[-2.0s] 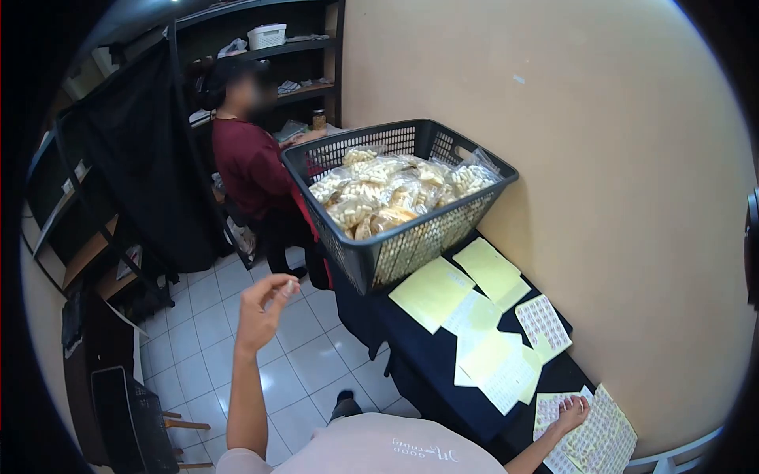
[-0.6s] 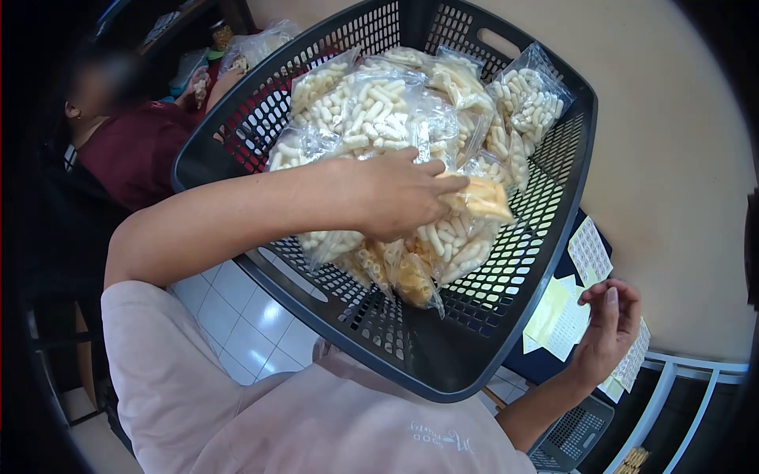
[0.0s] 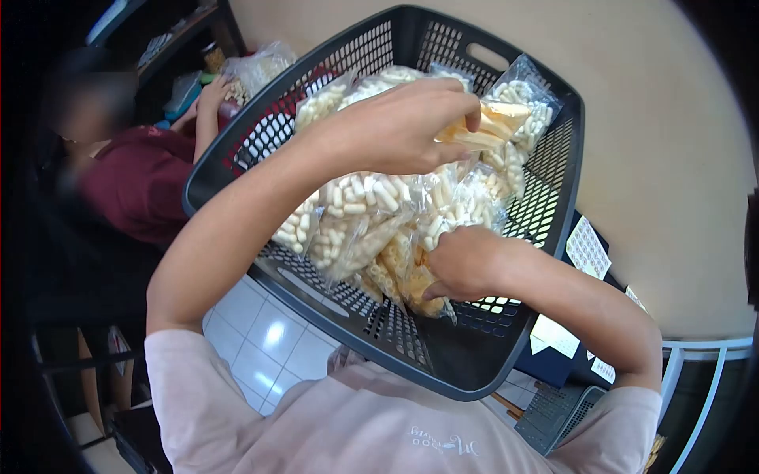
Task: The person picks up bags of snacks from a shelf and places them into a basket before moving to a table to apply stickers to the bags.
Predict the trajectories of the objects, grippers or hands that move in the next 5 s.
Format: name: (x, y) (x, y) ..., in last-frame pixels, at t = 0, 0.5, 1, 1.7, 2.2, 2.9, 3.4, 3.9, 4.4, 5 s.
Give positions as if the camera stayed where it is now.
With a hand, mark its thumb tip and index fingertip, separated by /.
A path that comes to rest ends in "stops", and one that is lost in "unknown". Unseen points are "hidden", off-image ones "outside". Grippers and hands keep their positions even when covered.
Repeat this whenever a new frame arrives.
clear bag of yellow snack rolls: (486, 124) (498, 97) (585, 214) (685, 336) (664, 371) (547, 346) (542, 357) (574, 373) stops
clear bag of orange-yellow snack rolls: (423, 284) (449, 269) (448, 273) (448, 273) hidden hidden hidden hidden hidden hidden
yellow sheet half covered with white labels: (558, 319) (558, 319) (558, 319) (558, 319) (558, 319) (562, 320) (584, 333) (603, 311) (606, 313) (611, 317)
left hand: (459, 151)/(469, 124) (476, 106)/(469, 65) (597, 213)/(601, 175) (734, 334)/(735, 328) (688, 372)/(686, 366) (558, 310)/(554, 322) (556, 309)/(554, 330) (602, 345)/(596, 346) (599, 338)/(594, 330) (601, 338)/(598, 329)
right hand: (430, 297)/(456, 274) (478, 251)/(474, 249) (634, 213)/(644, 171) (718, 381)/(727, 367) (674, 391)/(673, 390) (579, 344)/(588, 349) (600, 353)/(602, 354) (622, 339)/(624, 338) (604, 345)/(607, 344) (602, 344)/(607, 340)

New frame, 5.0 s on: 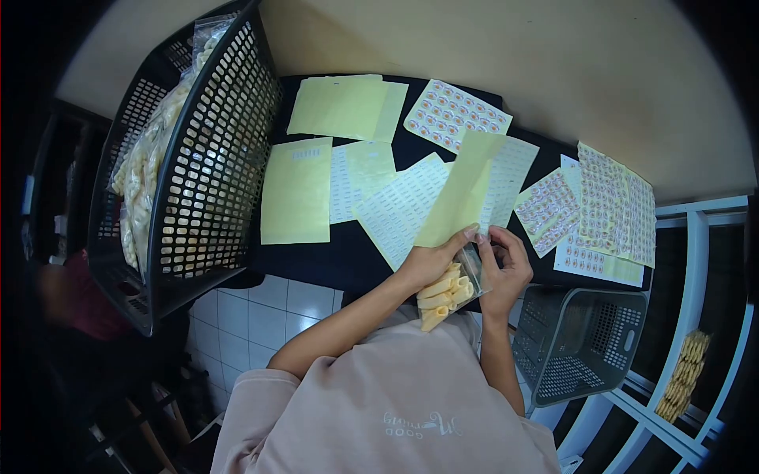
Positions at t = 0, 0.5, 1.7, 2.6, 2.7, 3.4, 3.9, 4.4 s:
clear bag of yellow snack rolls: (446, 292) (437, 291) (404, 295) (434, 278) (435, 284) (446, 281) (419, 245) (417, 252)
yellow sheet half covered with white labels: (480, 190) (470, 198) (418, 203) stops
small white label: hidden (476, 235) (477, 242) (468, 209) (468, 212) (497, 209) (431, 251) (413, 233)
left hand: (470, 230)/(470, 216) (462, 234)/(464, 227) (413, 233)/(423, 264) (439, 251)/(446, 254) (440, 256)/(447, 261) (429, 259)/(447, 265) (391, 215)/(416, 221) (405, 219)/(431, 226)
right hand: (482, 239)/(491, 230) (478, 244)/(483, 239) (478, 245)/(481, 243) (468, 214)/(471, 216) (467, 218)/(471, 220) (498, 212)/(500, 214) (439, 252)/(444, 248) (420, 240)/(425, 238)

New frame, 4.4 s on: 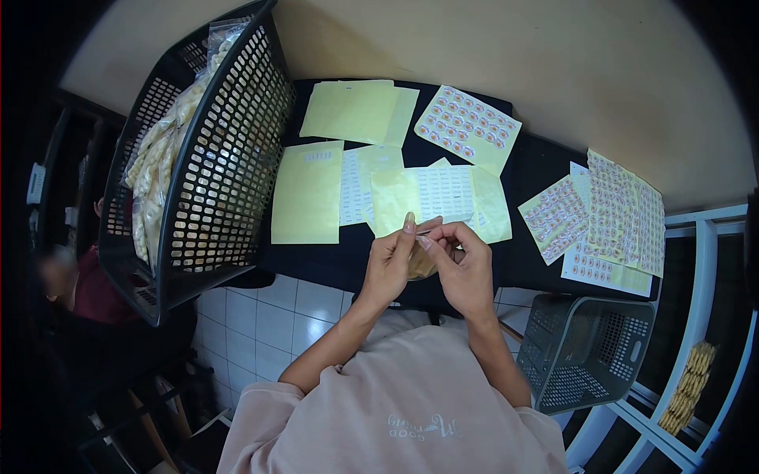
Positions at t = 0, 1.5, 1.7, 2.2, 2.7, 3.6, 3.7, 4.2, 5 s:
clear bag of yellow snack rolls: (422, 255) (388, 273) (370, 281) (363, 288) (369, 277) (348, 276) (350, 278) (349, 277) (364, 279)
small white label: (419, 236) hidden hidden hidden (356, 248) (331, 246) (333, 246) (329, 247) (339, 244)
left hand: (411, 221)/(437, 229) (379, 233)/(410, 242) (365, 244)/(393, 254) (360, 253)/(386, 262) (343, 234)/(368, 245) (321, 231)/(340, 243) (326, 232)/(343, 244) (330, 235)/(344, 240) (346, 244)/(356, 247)
right hand: (425, 242)/(431, 241) (395, 252)/(405, 252) (379, 262)/(389, 261) (375, 271)/(383, 272) (437, 214)/(439, 219) (471, 153)/(471, 150) (472, 151)/(472, 150) (474, 152)/(473, 151) (476, 152)/(478, 148)

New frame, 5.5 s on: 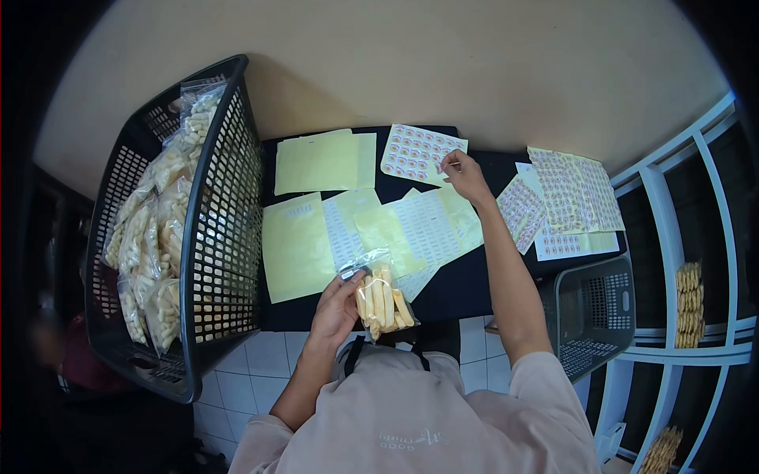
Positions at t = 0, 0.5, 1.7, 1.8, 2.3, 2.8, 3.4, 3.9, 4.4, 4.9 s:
clear bag of yellow snack rolls: (379, 299) (379, 267) (389, 261) (391, 261) (398, 276) (397, 289) (378, 306) (384, 295) (407, 293) (494, 303)
round logo sticker: (451, 165) (393, 258) (393, 271) (396, 274) (399, 283) (397, 299) (378, 315) (388, 304) (413, 302) hidden
small white label: (347, 273) hidden (355, 240) (359, 244) (369, 247) (373, 263) (351, 283) (352, 281) (381, 282) hidden
left hand: (356, 276)/(363, 269) (349, 232)/(366, 233) (383, 252)/(372, 233) (387, 256)/(374, 234) (400, 266)/(383, 243) (401, 283)/(387, 260) (369, 296)/(373, 288) (366, 284)/(376, 280) (398, 280)/(400, 280) (502, 303)/(500, 295)
right hand: (444, 166)/(444, 165) (405, 252)/(401, 243) (401, 263)/(416, 240) (395, 274)/(406, 250) (401, 295)/(407, 274) (403, 299)/(406, 284) (393, 320)/(386, 300) (405, 304)/(394, 288) (456, 277)/(460, 282) (513, 297)/(508, 294)

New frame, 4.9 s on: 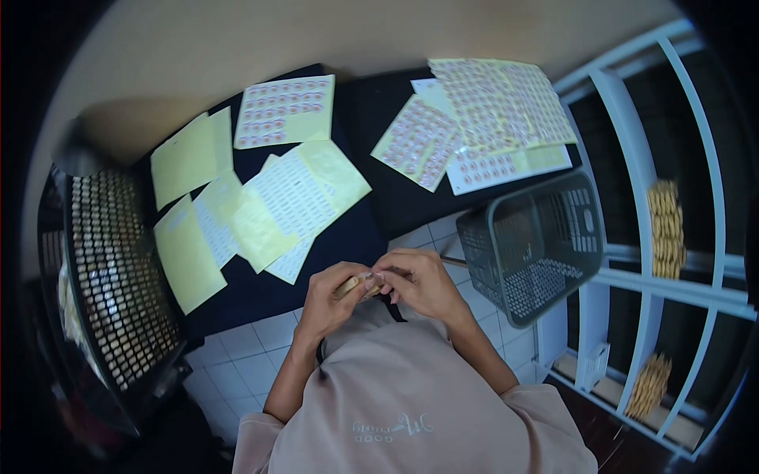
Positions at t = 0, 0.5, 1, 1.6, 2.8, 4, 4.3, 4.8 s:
clear bag of yellow snack rolls: (359, 286) (547, 277) (542, 233) (524, 256) (466, 257) (431, 238) stops
gray-green plastic basket: (533, 245) (533, 245) (553, 243) (547, 252) (510, 271) (528, 278) (531, 280) (450, 269)
left hand: (371, 283)/(370, 271) (461, 283)/(461, 274) (514, 255)/(490, 243) (495, 254)/(488, 256) (431, 284)/(427, 275) (442, 332)/(431, 315) (445, 330)/(429, 317) (413, 340)/(396, 329)
right hand: (382, 274)/(377, 272) (568, 292)/(565, 287) (557, 236)/(556, 234) (539, 258)/(538, 255) (483, 255)/(479, 254) (483, 257)/(481, 251) (491, 269)/(489, 265) (490, 253)/(488, 246)

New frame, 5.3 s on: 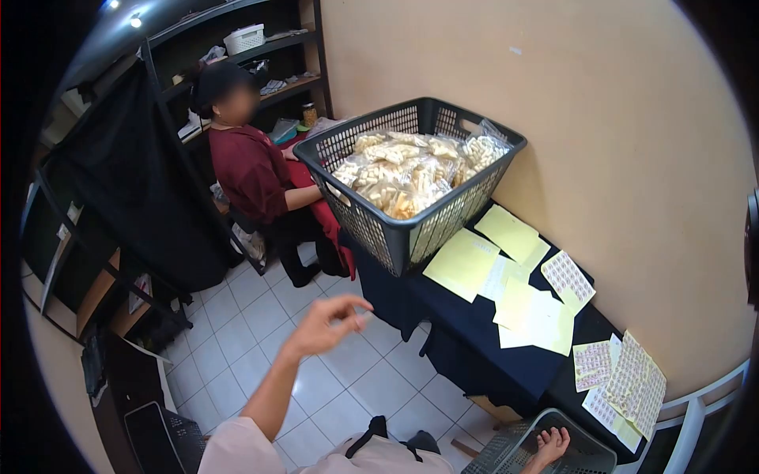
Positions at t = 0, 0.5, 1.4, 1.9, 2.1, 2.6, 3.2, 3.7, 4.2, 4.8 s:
clear bag of orange-yellow snack rolls: (401, 207) (401, 207) (498, 301) (481, 316) (475, 321) (467, 332) (450, 308) (464, 326) (459, 335) (471, 338)
left hand: (367, 321)/(370, 312) (411, 181)/(423, 175) (520, 235)/(523, 228) (504, 271)/(505, 272) (502, 278)/(503, 280) (501, 284)/(499, 288) (487, 255)/(487, 269) (517, 279)/(512, 286) (517, 290)/(508, 298) (530, 303)/(526, 317)
right hand: (558, 431)/(564, 428) (594, 368)/(595, 368) (545, 249)/(550, 230) (521, 282)/(522, 280) (514, 290)/(515, 290) (504, 291)/(509, 292) (537, 314)/(539, 317) (539, 319)/(544, 313) stops

